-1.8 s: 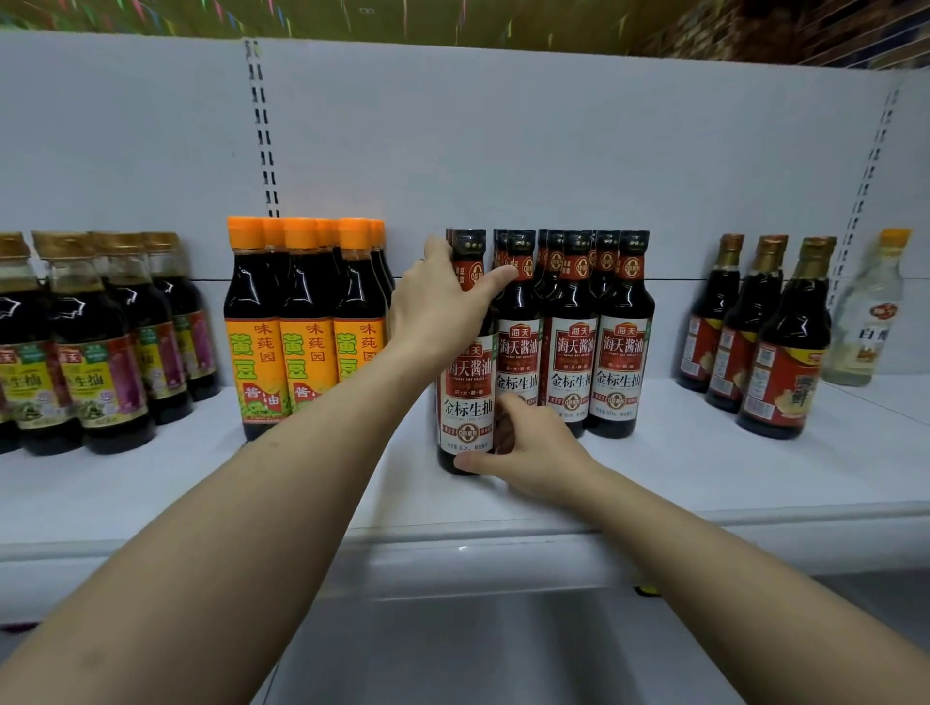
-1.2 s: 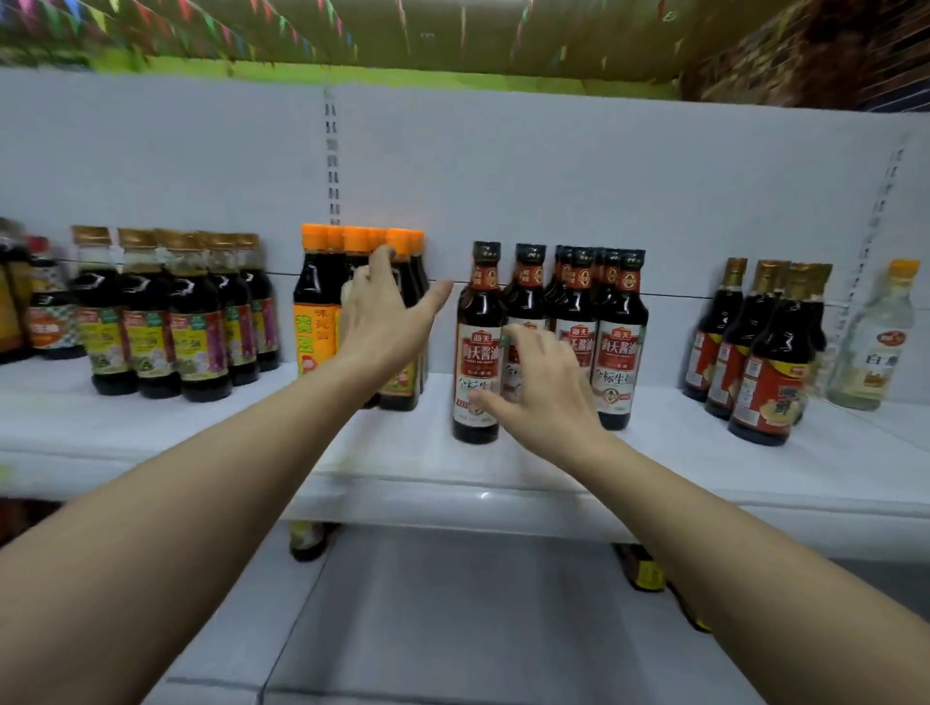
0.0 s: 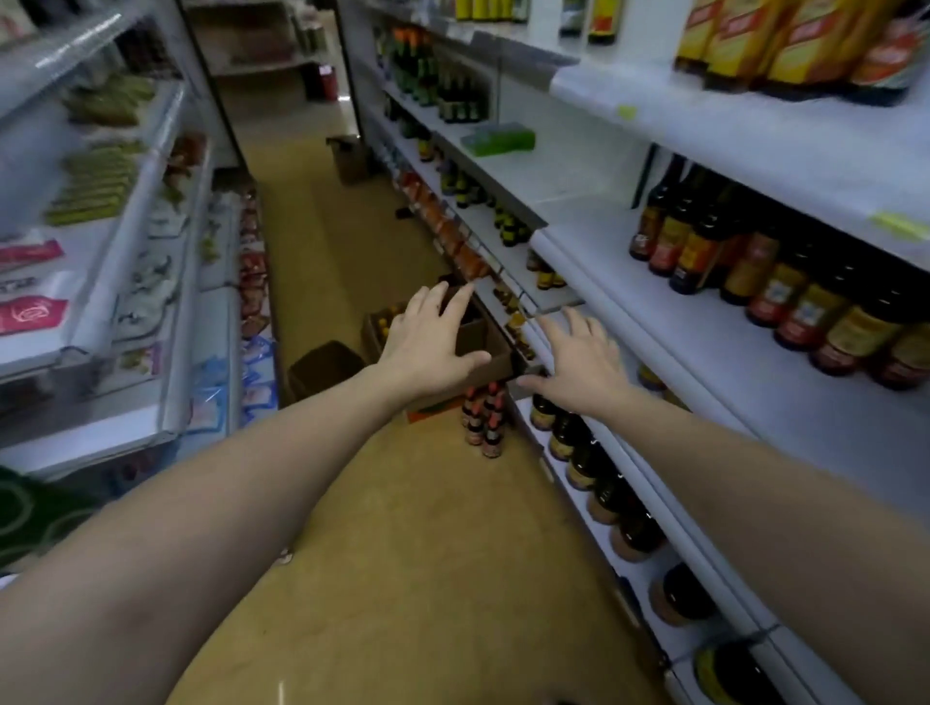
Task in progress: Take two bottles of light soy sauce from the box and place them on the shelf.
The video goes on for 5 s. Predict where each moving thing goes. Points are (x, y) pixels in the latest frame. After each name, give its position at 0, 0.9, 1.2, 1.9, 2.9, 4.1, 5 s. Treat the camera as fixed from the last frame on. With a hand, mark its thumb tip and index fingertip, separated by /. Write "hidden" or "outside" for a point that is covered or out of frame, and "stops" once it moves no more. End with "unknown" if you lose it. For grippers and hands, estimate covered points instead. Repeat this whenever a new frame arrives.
light soy sauce bottle with red and white label: hidden hidden hidden hidden (457, 317) (407, 165) outside
light soy sauce bottle with red and white label: hidden hidden hidden hidden (474, 319) (447, 167) outside
left hand: (490, 348)/(466, 279) (391, 295)/(368, 273) (360, 269)/(347, 250) (386, 264)/(380, 257) (467, 311)/(458, 312) (429, 131)/(418, 146) outside
right hand: (512, 376)/(540, 311) (435, 318)/(445, 294) (414, 294)/(431, 278) (432, 287)/(450, 283) (467, 317)/(478, 315) (455, 121)/(461, 127) outside

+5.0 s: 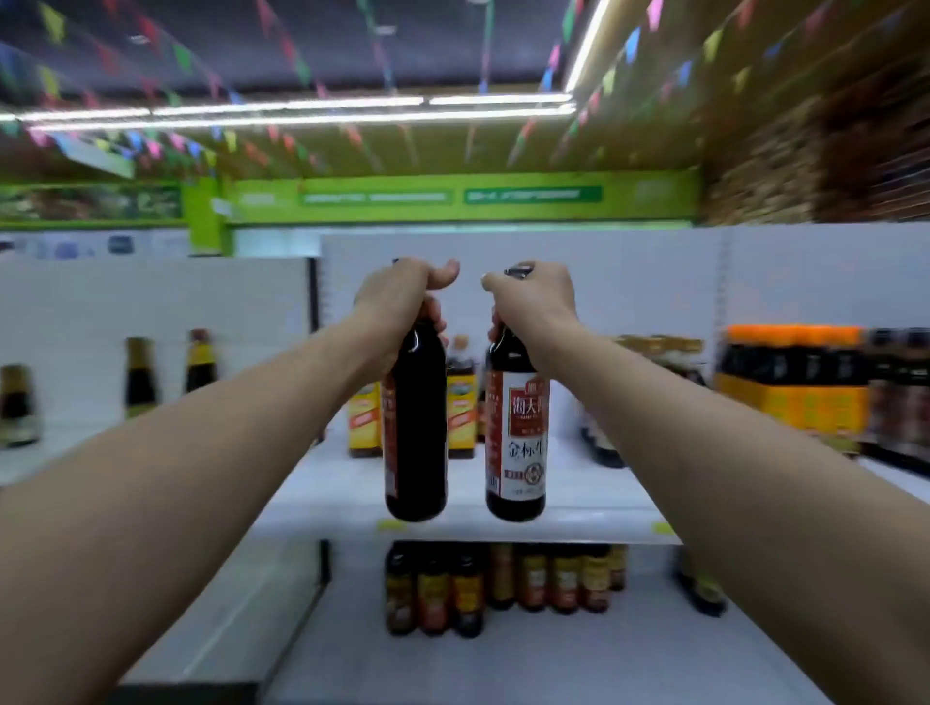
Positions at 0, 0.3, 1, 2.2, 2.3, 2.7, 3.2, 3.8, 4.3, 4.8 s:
light soy sauce bottle with red and white label: (416, 400) (728, 413) outside outside outside outside outside outside outside outside
light soy sauce bottle with red and white label: (517, 397) (855, 425) outside outside outside outside outside outside outside outside
left hand: (462, 266)/(447, 299) (774, 274)/(746, 304) outside outside outside outside outside outside outside outside
right hand: (492, 288)/(499, 298) (805, 297)/(818, 310) outside outside outside outside outside outside outside outside

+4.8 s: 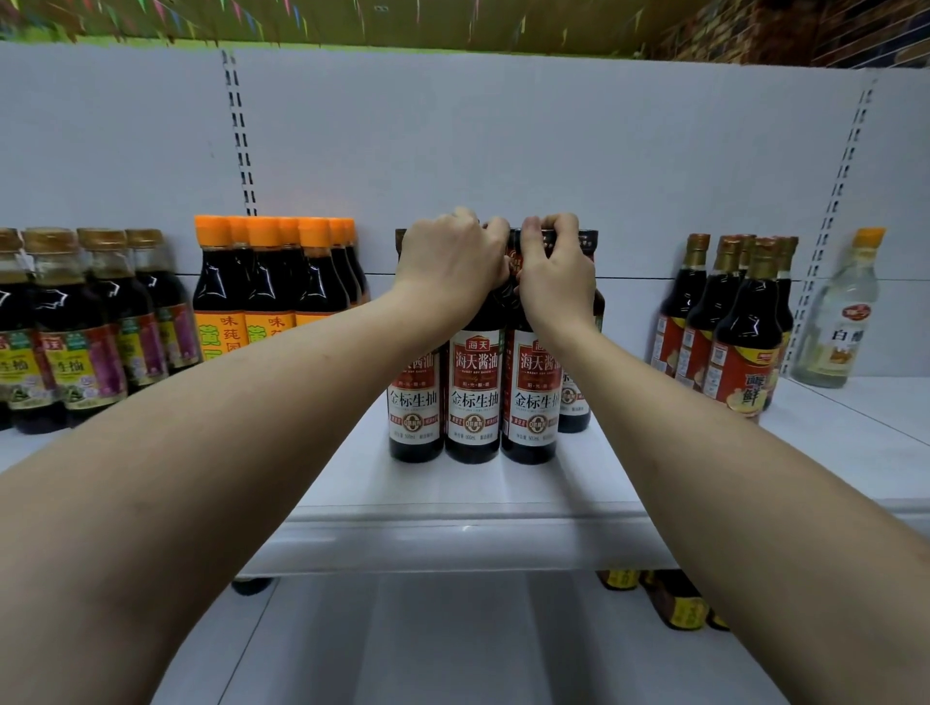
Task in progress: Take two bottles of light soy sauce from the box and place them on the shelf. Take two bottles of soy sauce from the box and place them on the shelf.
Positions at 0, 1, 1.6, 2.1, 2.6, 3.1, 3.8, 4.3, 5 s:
left hand: (498, 235)/(478, 222) (488, 255)/(460, 185) (140, 418)/(93, 313) outside unknown
right hand: (535, 217)/(534, 236) (538, 255)/(587, 197) (179, 416)/(208, 296) outside outside outside outside outside outside

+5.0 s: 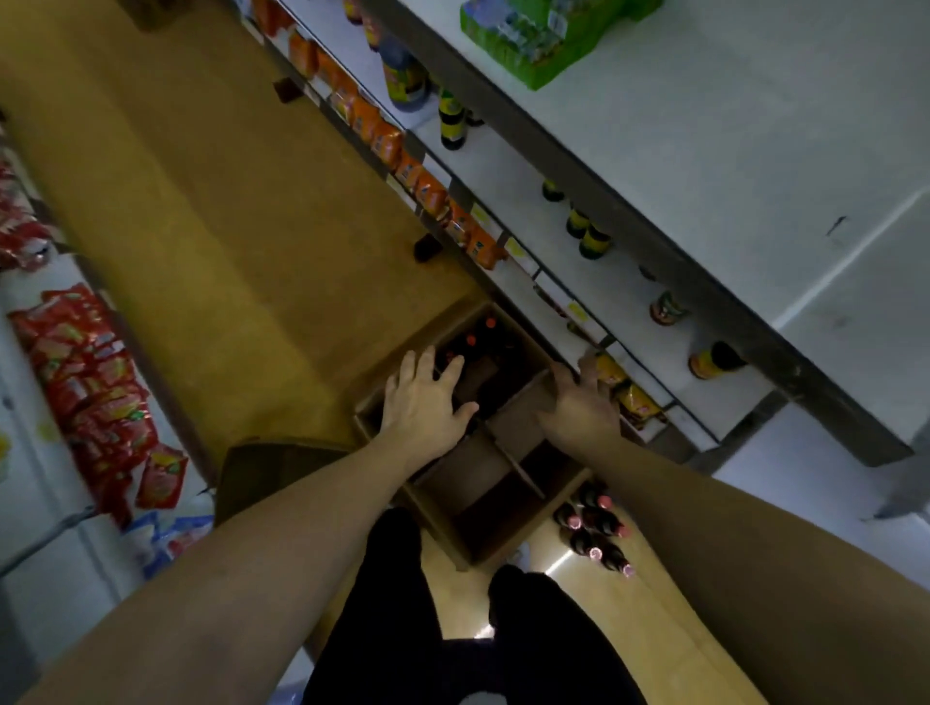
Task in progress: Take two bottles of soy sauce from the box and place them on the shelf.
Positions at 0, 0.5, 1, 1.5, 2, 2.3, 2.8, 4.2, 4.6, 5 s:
light soy sauce bottle with red and white label: hidden (492, 335) (508, 352) (511, 362) (514, 351) (513, 349) (537, 198) hidden hidden hidden
red-capped soy sauce bottle with red and yellow label: hidden (445, 353) (453, 358) (452, 369) (463, 354) (460, 345) (406, 200) hidden hidden hidden
left hand: (477, 397)/(458, 349) (453, 358)/(444, 332) (453, 366)/(463, 341) (458, 370)/(460, 361) (474, 332)/(469, 334) (483, 295)/(474, 315) (455, 27)/(468, 46) unknown
right hand: (532, 406)/(554, 363) (481, 370)/(507, 347) (489, 354)/(517, 342) (503, 342)/(519, 341) (522, 318)/(530, 316) (509, 290)/(514, 312) (493, 23)/(515, 91) unknown

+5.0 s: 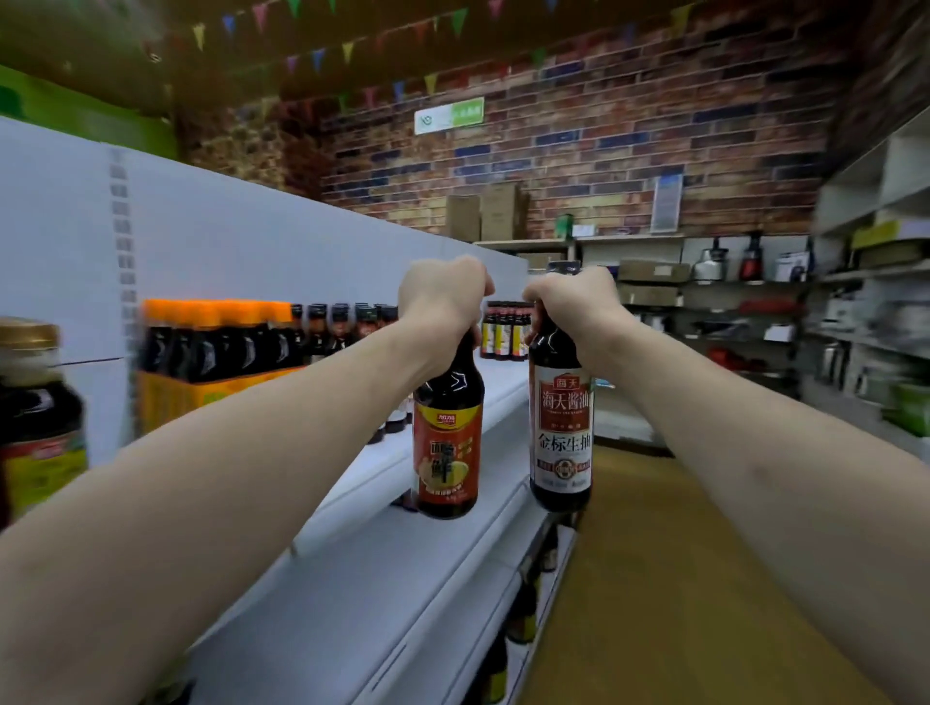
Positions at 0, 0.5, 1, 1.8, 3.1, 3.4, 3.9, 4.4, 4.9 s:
light soy sauce bottle with red and white label: (561, 390) (535, 355) (482, 346) (457, 353) (444, 353) stops
red-capped soy sauce bottle with red and yellow label: (448, 400) (445, 353) (427, 353) (412, 366) (409, 377) (417, 373) (496, 330) (502, 333) (484, 344)
left hand: (481, 292)/(486, 292) (467, 289)/(467, 289) (444, 293)/(432, 295) (418, 312)/(418, 315) (409, 321)/(412, 325) (426, 320)/(419, 322) (501, 287)/(500, 288) (506, 295)/(502, 296) (493, 305)/(486, 310)
right hand: (528, 300)/(531, 308) (511, 299)/(515, 305) (451, 307)/(458, 316) (422, 308)/(425, 322) (416, 301)/(410, 319) (453, 283)/(449, 295) (511, 299)/(499, 305) (506, 355)/(494, 335) (488, 367)/(474, 349)

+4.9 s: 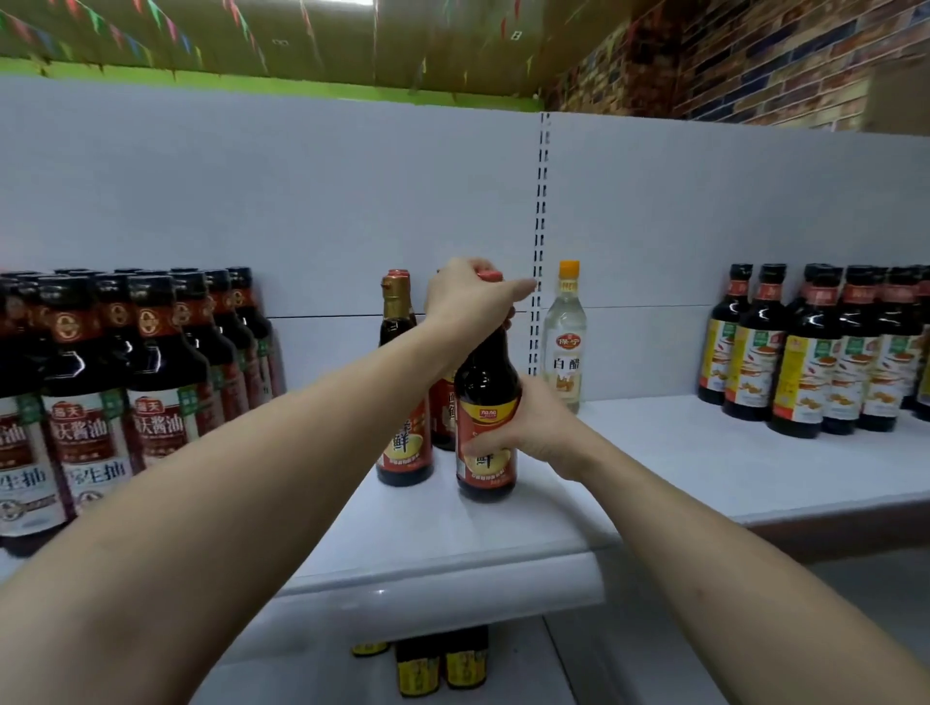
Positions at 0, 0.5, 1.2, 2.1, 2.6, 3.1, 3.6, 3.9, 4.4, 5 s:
red-capped soy sauce bottle with red and yellow label: (487, 388) (474, 389) (459, 380) (455, 376) (455, 376) hidden hidden hidden hidden hidden
left hand: (535, 278)/(510, 291) (515, 285)/(483, 275) (472, 303)/(457, 265) (442, 344)/(403, 262) outside unknown
right hand: (466, 456)/(467, 395) (457, 455)/(456, 390) (454, 459)/(468, 406) (441, 458)/(487, 346) outside unknown

